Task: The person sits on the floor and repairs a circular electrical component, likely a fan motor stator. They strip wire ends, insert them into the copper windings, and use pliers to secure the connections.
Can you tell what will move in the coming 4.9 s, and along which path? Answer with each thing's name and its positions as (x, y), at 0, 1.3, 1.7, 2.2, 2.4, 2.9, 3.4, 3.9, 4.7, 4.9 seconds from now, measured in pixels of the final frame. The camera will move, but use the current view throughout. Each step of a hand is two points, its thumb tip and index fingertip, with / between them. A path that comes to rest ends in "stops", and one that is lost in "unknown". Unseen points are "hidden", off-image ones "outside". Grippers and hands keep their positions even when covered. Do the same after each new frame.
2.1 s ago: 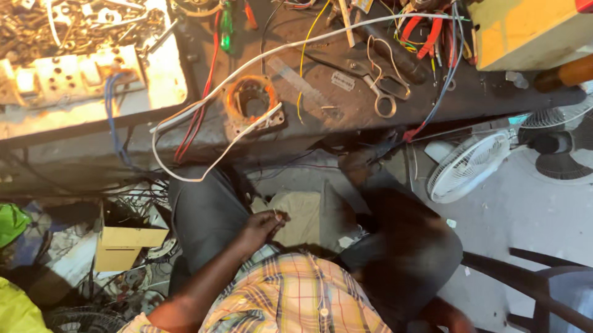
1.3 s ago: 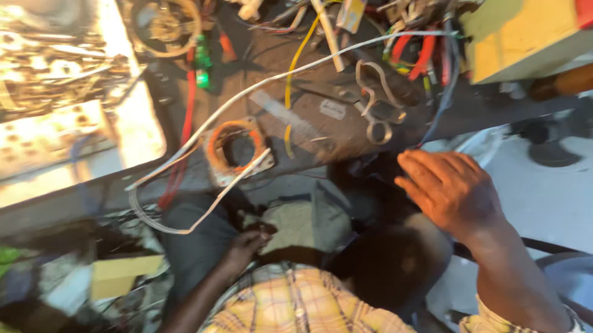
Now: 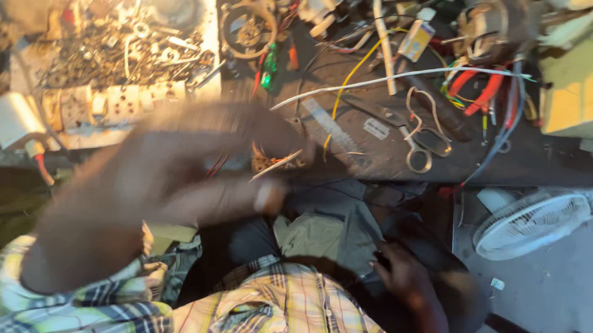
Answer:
copper-wound motor stator with white lead: (276, 157) (276, 157) (276, 157) (276, 157) (276, 157) (276, 157) (276, 157) (276, 157) (266, 148) (262, 149)
thin dark wire: hidden hidden hidden (25, 324) (45, 314) (94, 268) (142, 253) (139, 254) (167, 251) (172, 249)
left hand: (272, 193)/(293, 152) (178, 78)/(170, 65) (14, 226)/outside outside/(32, 324) (68, 318)/(49, 319) (113, 286)/(93, 291) (149, 269)/(135, 273) (150, 264)/(136, 266) (167, 272)/(159, 273) (171, 272)/(163, 272)
right hand: (374, 264)/(379, 244) (372, 252)/(378, 233) (350, 260)/(357, 236) (253, 270)/(246, 234) (228, 245)/(212, 204) (231, 231)/(221, 195) (230, 228)/(220, 198) (234, 184)/(290, 149) (270, 188)/(288, 115) (293, 197)/(300, 140)

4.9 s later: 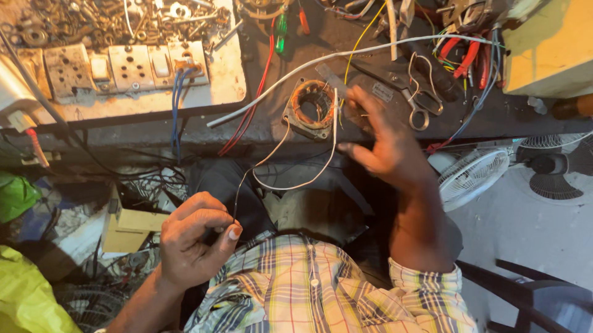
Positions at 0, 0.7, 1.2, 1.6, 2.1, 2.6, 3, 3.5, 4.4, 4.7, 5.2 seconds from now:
thin dark wire: (236, 202) (251, 204) (256, 210) (262, 210) (294, 215) (350, 246) (389, 230) (383, 214) (430, 216) (359, 234) (355, 211)
left hand: (238, 224)/(231, 224) (252, 230)/(245, 230) (257, 236)/(249, 233) (261, 236)/(254, 235) (287, 261)/(279, 255) (331, 267)/(326, 257) (327, 237)/(324, 231) (301, 220)/(299, 213) (283, 217)/(284, 214) (328, 242)/(330, 231) (351, 225)/(354, 211)
right hand: (341, 147)/(358, 88) (323, 132)/(320, 118) (336, 130)/(338, 125) (337, 143)/(340, 140) (376, 166)/(379, 166) (378, 228)/(356, 216) (425, 222)/(414, 214) (424, 206)/(414, 197) (477, 215)/(469, 212) (379, 231)/(374, 228) (340, 221)/(349, 230)

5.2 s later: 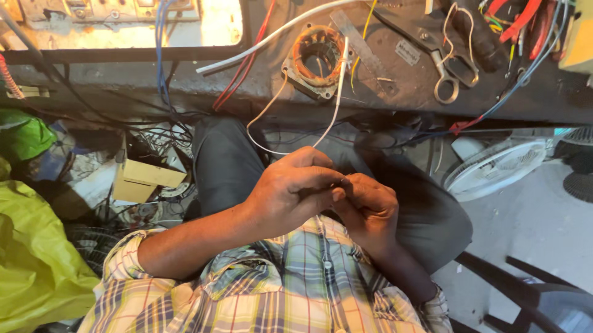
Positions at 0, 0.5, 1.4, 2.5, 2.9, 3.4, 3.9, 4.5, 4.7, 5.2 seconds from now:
thin dark wire: (347, 183) (321, 176) (308, 194) (345, 154) (454, 139) (452, 123) (430, 5) outside outside outside
left hand: (339, 197)/(343, 182) (289, 182)/(295, 185) (247, 160)/(252, 149) (249, 133)/(244, 117) (259, 129)/(252, 120) (303, 39)/(300, 20) (175, 99)/(161, 64) (199, 113)/(193, 97) (157, 67)/(142, 53) outside
right hand: (331, 193)/(341, 204) (348, 187)/(350, 172) (353, 224)/(341, 220) (422, 185)/(425, 181) (446, 163)/(447, 164) (464, 119)/(457, 123) (429, 31)/(442, 24) (422, 22)/(437, 5) (425, 28)/(436, 17) (427, 24)/(444, 13)

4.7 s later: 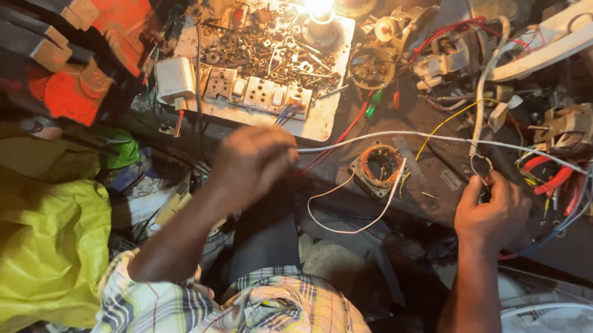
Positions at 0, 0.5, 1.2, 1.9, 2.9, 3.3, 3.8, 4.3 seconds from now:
metal scissors: (478, 201) (478, 201) (478, 201) (478, 201) (478, 201) (486, 202) outside (557, 269)
thin dark wire: (480, 162) (494, 172) (484, 225) stops
short white insulation sleeve: hidden hidden hidden hidden (315, 162) (336, 199) (361, 235) (406, 267)
left hand: (291, 157)/(287, 147) (288, 57)/(270, 55) (251, 124)/(243, 129) (254, 134)/(251, 130) (306, 174)/(310, 156) (329, 209)/(331, 198) (347, 248)/(350, 234) (385, 276)/(396, 263)
right hand: (477, 185)/(488, 180) (479, 184)/(495, 181) (529, 224)/(564, 219) (489, 218)/(500, 212) (517, 213)/(528, 199) (488, 226)/(501, 213) outside (508, 289)/(516, 281)

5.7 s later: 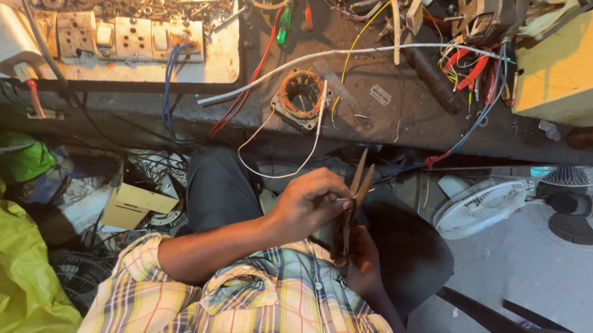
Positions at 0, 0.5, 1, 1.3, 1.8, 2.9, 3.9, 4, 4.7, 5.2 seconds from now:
metal scissors: (352, 205) (360, 205) (358, 201) (360, 196) (371, 191) (452, 114) (425, 112) stops
short white insulation sleeve: (359, 194) (356, 189) (355, 184) (355, 177) (367, 178) outside (330, 188) (333, 193) hidden hidden
left hand: (343, 206)/(345, 197) (354, 197)/(358, 190) (354, 190)/(358, 185) (359, 183)/(361, 179) (373, 183)/(374, 179) (332, 5)/(337, 2) (318, 205)/(323, 189) (311, 190)/(314, 169) (309, 141)/(309, 133) (320, 143)/(328, 130)
right hand: (336, 248)/(341, 237) (344, 254)/(343, 226) (345, 255)/(341, 223) (348, 246)/(341, 221) (352, 249)/(360, 220) (447, 144)/(467, 141) (333, 203)/(341, 198) (339, 198)/(348, 194) (318, 191)/(322, 188) (324, 162)/(333, 145)

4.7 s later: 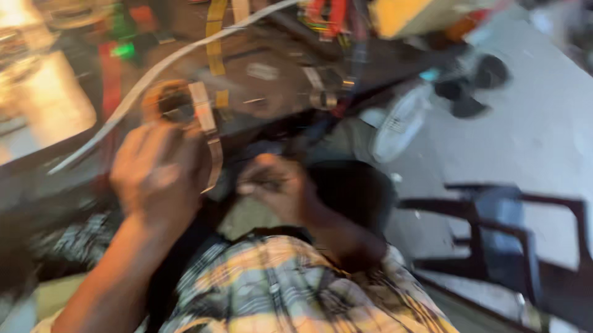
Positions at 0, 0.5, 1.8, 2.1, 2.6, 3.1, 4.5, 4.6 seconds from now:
short white insulation sleeve: hidden hidden (267, 153) (245, 148) (238, 144) (238, 145) (253, 170) (261, 181)
left hand: (204, 151)/(198, 144) (215, 149)/(214, 133) (214, 154)/(208, 143) (214, 153)/(209, 145) (210, 152)/(206, 146) (208, 157)/(203, 145) (241, 187)/(230, 172) (253, 198)/(244, 181)
right hand: (244, 191)/(246, 186) (233, 162)/(233, 142) (266, 156)/(275, 140) (254, 152)/(261, 145) (247, 144)/(255, 139) (246, 145)/(254, 139) (273, 167)/(272, 157) (275, 179)/(271, 170)

